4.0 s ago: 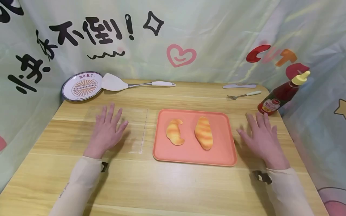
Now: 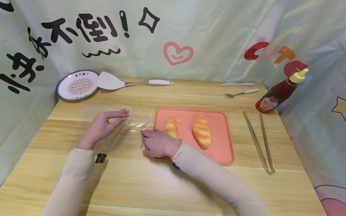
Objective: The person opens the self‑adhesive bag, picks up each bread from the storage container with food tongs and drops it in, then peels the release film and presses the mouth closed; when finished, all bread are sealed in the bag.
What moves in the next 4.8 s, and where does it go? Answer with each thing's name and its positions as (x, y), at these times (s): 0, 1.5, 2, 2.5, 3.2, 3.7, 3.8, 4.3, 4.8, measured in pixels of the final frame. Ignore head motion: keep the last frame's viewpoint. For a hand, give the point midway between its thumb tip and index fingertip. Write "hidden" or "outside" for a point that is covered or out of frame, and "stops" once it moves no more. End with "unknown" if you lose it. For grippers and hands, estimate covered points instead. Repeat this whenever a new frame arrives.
right hand: (145, 145) (146, 144) (147, 145) (151, 136) (155, 128) (190, 115) (200, 114) (237, 115) (261, 126)

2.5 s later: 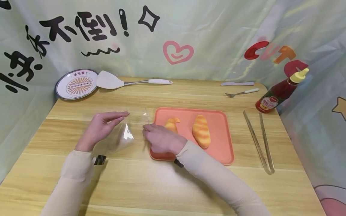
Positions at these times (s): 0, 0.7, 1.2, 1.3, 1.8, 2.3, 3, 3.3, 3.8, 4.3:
right hand: (150, 136) (155, 127) (190, 115) (200, 114) (238, 115) (262, 126) (271, 144) (268, 148) (269, 149) (271, 142)

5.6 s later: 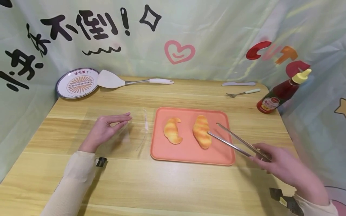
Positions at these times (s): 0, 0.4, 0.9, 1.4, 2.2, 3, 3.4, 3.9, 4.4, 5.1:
metal food tongs: (246, 149) (240, 154) (237, 154) (239, 148) (229, 140) (210, 136) (206, 137) (197, 137) (191, 138) (184, 134)
large striped croissant: (202, 131) (202, 131) (202, 131) (203, 129) (190, 128) (170, 132) (165, 135) (155, 137) (150, 139) (145, 138)
right hand: (253, 154) (248, 161) (245, 162) (249, 156) (243, 146) (224, 138) (219, 138) (209, 137) (202, 137) (194, 134)

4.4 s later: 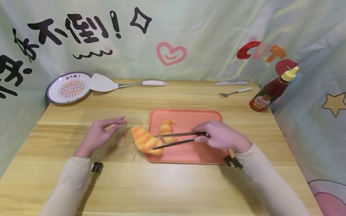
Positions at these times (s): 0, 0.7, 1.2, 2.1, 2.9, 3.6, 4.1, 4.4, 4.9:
metal food tongs: (184, 139) (177, 136) (176, 133) (168, 130) (162, 131) (158, 130) (154, 132) (155, 133) (151, 133)
large striped croissant: (145, 141) (139, 140) (139, 140) (133, 137) (129, 138) (126, 138) (124, 139) (123, 141) (122, 141)
left hand: (126, 125) (126, 127) (126, 127) (128, 126) (130, 125) (130, 123) (133, 122) stops
right hand: (196, 137) (188, 134) (189, 134) (180, 131) (174, 131) (171, 131) (165, 132) (165, 132) (162, 134)

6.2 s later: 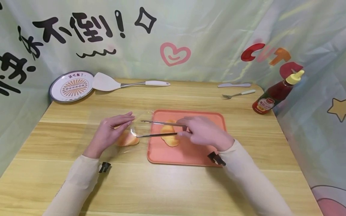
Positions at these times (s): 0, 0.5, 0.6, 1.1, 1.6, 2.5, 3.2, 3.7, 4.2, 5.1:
metal food tongs: (169, 129) (190, 128) (193, 128) (199, 134) (201, 141) (197, 147) (201, 142) (199, 138) (190, 135) (175, 131)
small curved croissant: (169, 133) (169, 133) (169, 133) (169, 133) (169, 133) (168, 132) (168, 134) (165, 130) (154, 130) (140, 130)
right hand: (180, 131) (201, 132) (204, 132) (211, 137) (213, 147) (207, 155) (212, 147) (212, 141) (202, 137) (186, 132)

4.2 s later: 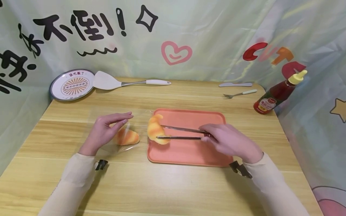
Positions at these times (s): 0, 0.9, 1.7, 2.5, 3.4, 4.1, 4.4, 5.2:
metal food tongs: (191, 134) (176, 131) (168, 131) (163, 131) (157, 129) (153, 129) (151, 129) (146, 130)
small curved croissant: (156, 130) (142, 130) (135, 132) (132, 134) (129, 133) stops
right hand: (203, 136) (187, 131) (178, 132) (173, 132) (167, 131) (164, 131) (159, 130) (154, 131)

